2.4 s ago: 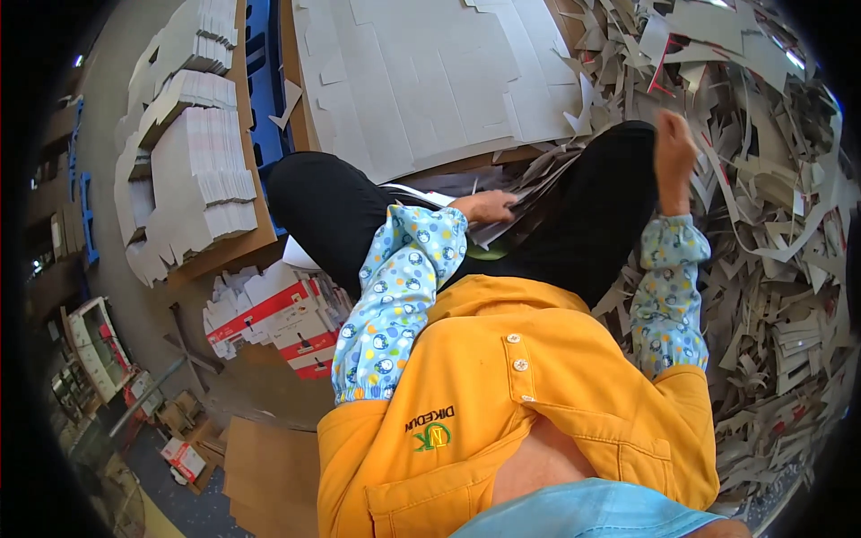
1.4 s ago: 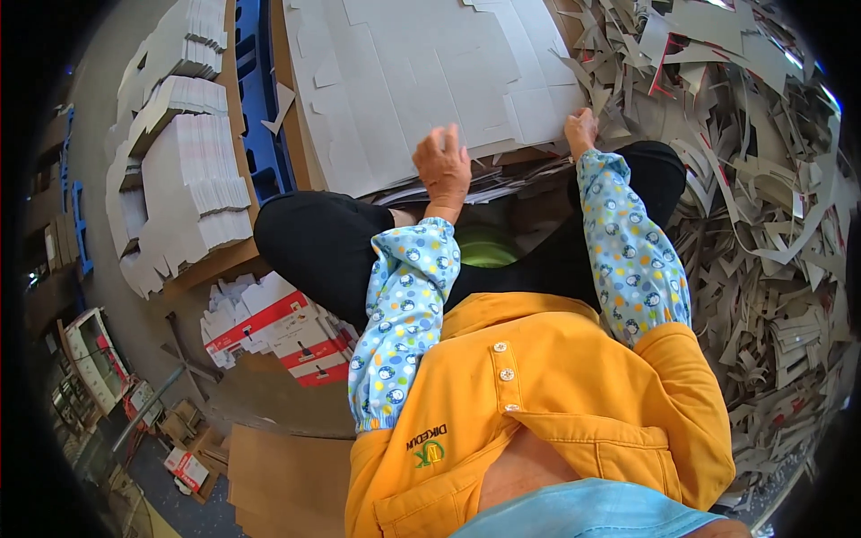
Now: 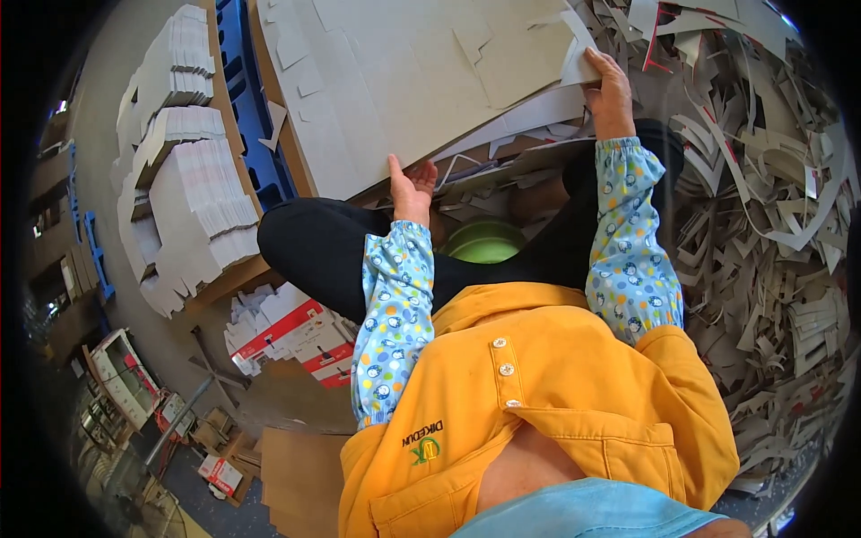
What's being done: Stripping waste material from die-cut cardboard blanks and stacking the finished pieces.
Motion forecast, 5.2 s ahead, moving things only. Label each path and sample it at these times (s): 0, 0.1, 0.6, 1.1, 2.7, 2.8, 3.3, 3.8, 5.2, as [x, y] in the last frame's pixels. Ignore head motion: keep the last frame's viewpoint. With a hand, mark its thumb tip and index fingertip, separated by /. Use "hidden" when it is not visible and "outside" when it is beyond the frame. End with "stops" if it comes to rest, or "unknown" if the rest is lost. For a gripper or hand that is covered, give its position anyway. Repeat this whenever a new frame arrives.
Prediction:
stack of die-cut cardboard sheets: [410, 74] [421, 72] [431, 77] [443, 83] [574, 117] [547, 102] [446, 103] [421, 109] [454, 140]
left hand: [393, 154]/[413, 158] [385, 162]/[406, 165] [399, 143]/[405, 140] [373, 153]/[376, 153] [526, 177]/[522, 176] [475, 143]/[475, 141] [420, 186]/[435, 181] [430, 184]/[433, 182] [418, 245]/[432, 236]
right hand: [592, 55]/[589, 53] [597, 64]/[596, 62] [593, 81]/[592, 80] [583, 127]/[590, 119] [717, 207]/[721, 202] [712, 194]/[715, 187] [525, 206]/[524, 197] [512, 174]/[509, 186] [743, 79]/[729, 75]

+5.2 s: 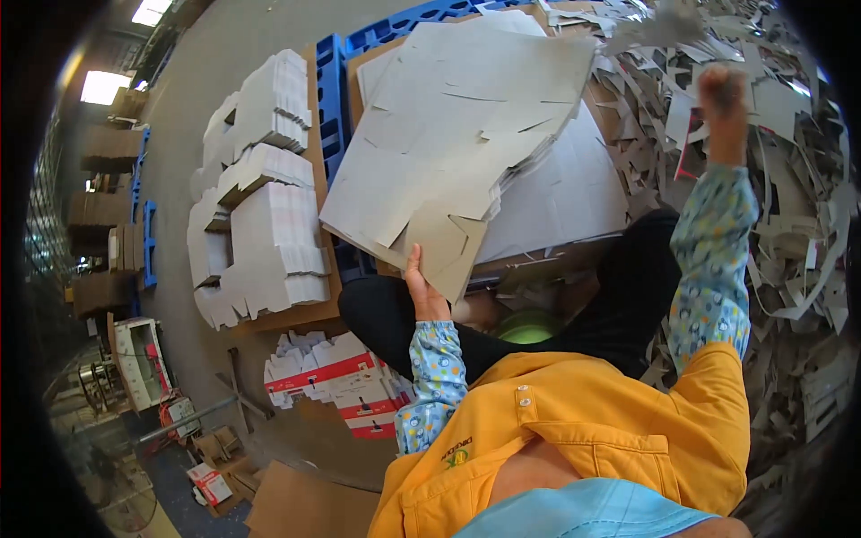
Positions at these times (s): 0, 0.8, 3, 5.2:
stack of die-cut cardboard sheets: [451, 141] [486, 205] [529, 168] [480, 177]
left hand: [415, 246]/[429, 237] [458, 312]/[468, 305] [516, 246]/[534, 246] [459, 247]/[477, 246]
right hand: [739, 77]/[724, 74] [601, 189]/[601, 195] [582, 269]/[581, 253] [563, 109]/[544, 124]

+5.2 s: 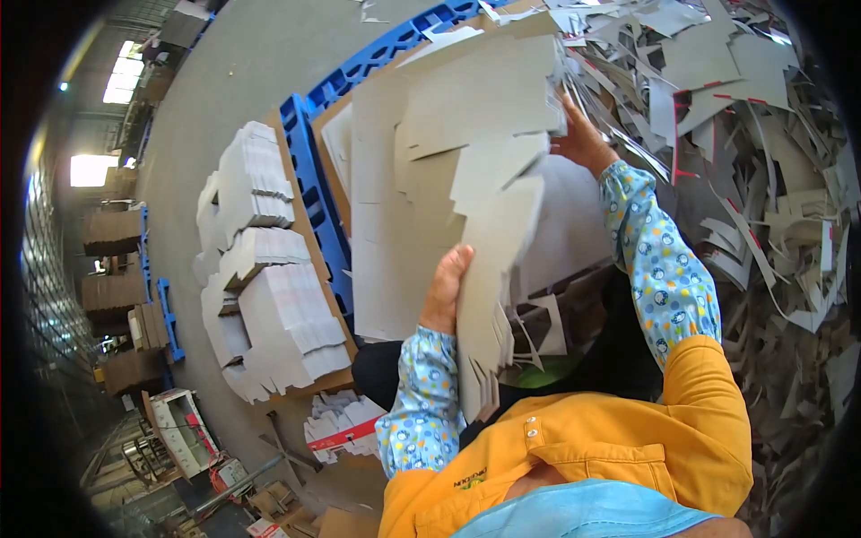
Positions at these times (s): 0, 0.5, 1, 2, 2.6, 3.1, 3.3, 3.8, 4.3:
stack of die-cut cardboard sheets: [457, 188] [466, 226] [480, 272] [428, 257] [467, 260] [451, 260] [462, 246] stops
left hand: [440, 258]/[458, 255] [456, 199]/[416, 162] [559, 209]/[559, 198] [495, 251]/[488, 229] [520, 292]/[508, 261] [483, 255]/[465, 226] [460, 178]/[431, 145] [504, 175]/[516, 152] [492, 139]/[493, 117]
right hand: [538, 117]/[519, 132] [527, 185]/[528, 176] [550, 247]/[554, 232] [547, 252]/[544, 233] [573, 280]/[575, 260] [562, 205]/[562, 202] [546, 214]/[545, 206] [527, 238]/[526, 218] [532, 247]/[528, 230]

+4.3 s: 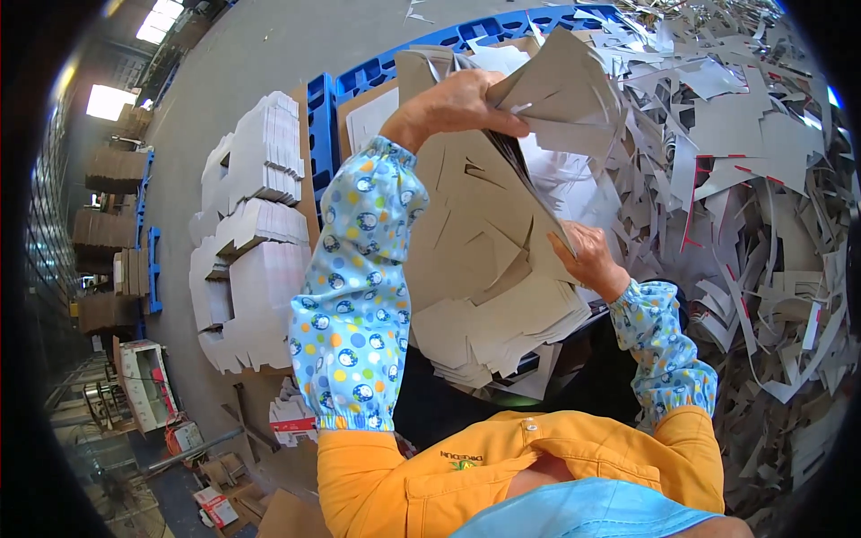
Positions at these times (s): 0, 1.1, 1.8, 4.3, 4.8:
stack of die-cut cardboard sheets: [478, 242] [487, 250] [467, 230] [676, 197] [676, 197]
bundle of red and white printed box blanks: hidden hidden hidden [327, 154] [243, 57]
left hand: [518, 128]/[519, 106] [547, 79]/[525, 101] [328, 81]/[341, 84] [222, 156]/[246, 140] [231, 56]/[246, 35]
right hand: [553, 242]/[550, 224] [580, 274]/[571, 244] [591, 196]/[590, 189] [452, 77]/[409, 54] [682, 123]/[677, 105]

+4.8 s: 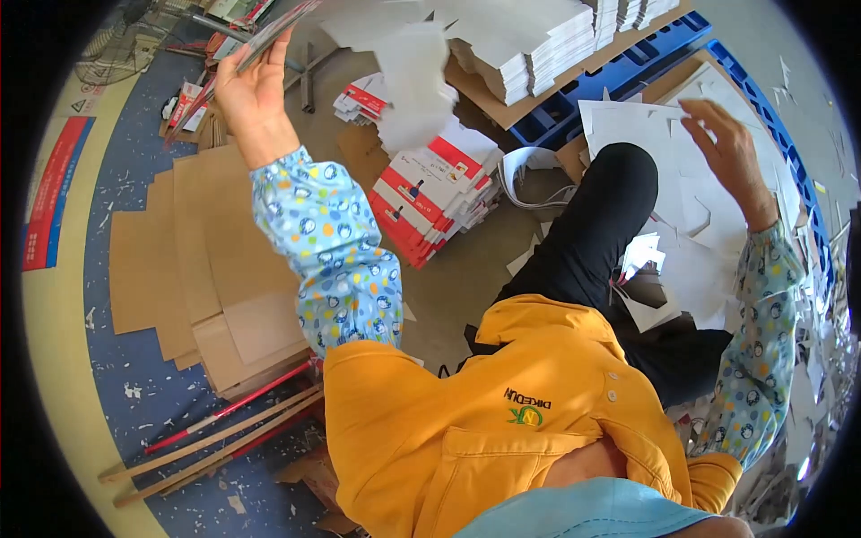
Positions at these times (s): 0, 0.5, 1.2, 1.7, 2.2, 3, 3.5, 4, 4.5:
stack of die-cut cardboard sheets: [679, 202] [679, 202] [679, 202] [501, 193] [490, 194] [496, 174] [500, 171] [490, 168] [523, 159]
bundle of red and white printed box blanks: [256, 47] [368, 132] [419, 412] stops
left hand: [242, 47]/[257, 27] [414, 169]/[415, 161] [420, 150]/[411, 144] [444, 149]/[418, 140] [442, 146]/[417, 146] [430, 178]/[433, 172] [404, 214]/[412, 196] [442, 190]/[444, 186] [466, 136]/[470, 128]
right hand: [690, 125]/[685, 107] [699, 194]/[699, 185] [583, 155]/[592, 150] [569, 155]/[592, 139] [555, 143]/[571, 138] [571, 172]/[558, 165] [632, 133]/[628, 134] [564, 149]/[543, 151] [582, 109]/[550, 105]

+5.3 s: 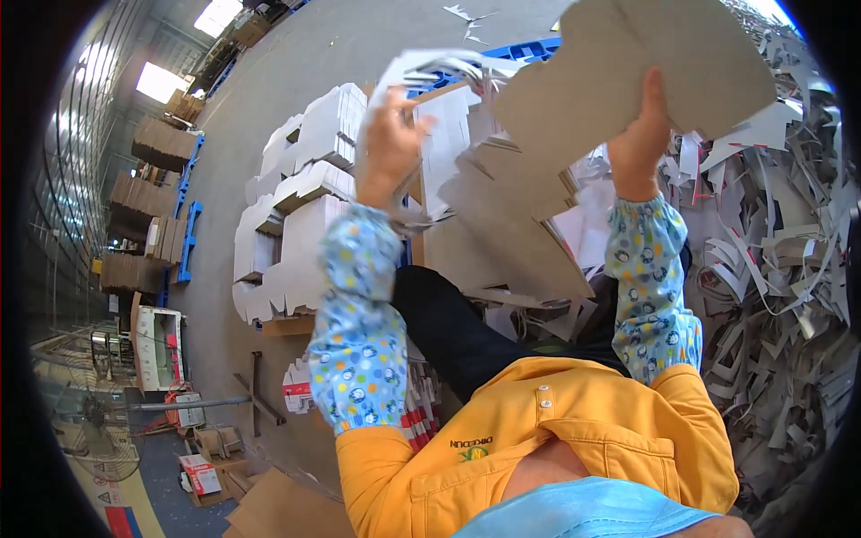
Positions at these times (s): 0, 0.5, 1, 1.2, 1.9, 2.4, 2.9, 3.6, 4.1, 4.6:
stack of die-cut cardboard sheets: [572, 128] [485, 116] [331, 131] [339, 189] [283, 249] [240, 446] [216, 222] [236, 210] [221, 210] [320, 114]
bunch of cardboard waste strips: [424, 81] [524, 133] [524, 133] [524, 133] [524, 133] [395, 221] hidden hidden hidden hidden
left hand: [436, 125]/[403, 86] [549, 127]/[448, 81] [234, 163]/[268, 74] [186, 284]/[226, 141] [172, 398]/[146, 350] [184, 506]/[172, 487] [88, 365]/[80, 300] [67, 318]/[75, 223] [50, 301]/[63, 202] [118, 178]/[166, 61]
right hand: [656, 74]/[638, 58] outside [504, 178]/[489, 196] [502, 187]/[480, 213] [538, 183]/[547, 186] [367, 260]/[365, 252] [463, 137]/[466, 117] [582, 120]/[591, 114] [770, 74]/[766, 73] [575, 37]/[564, 41]

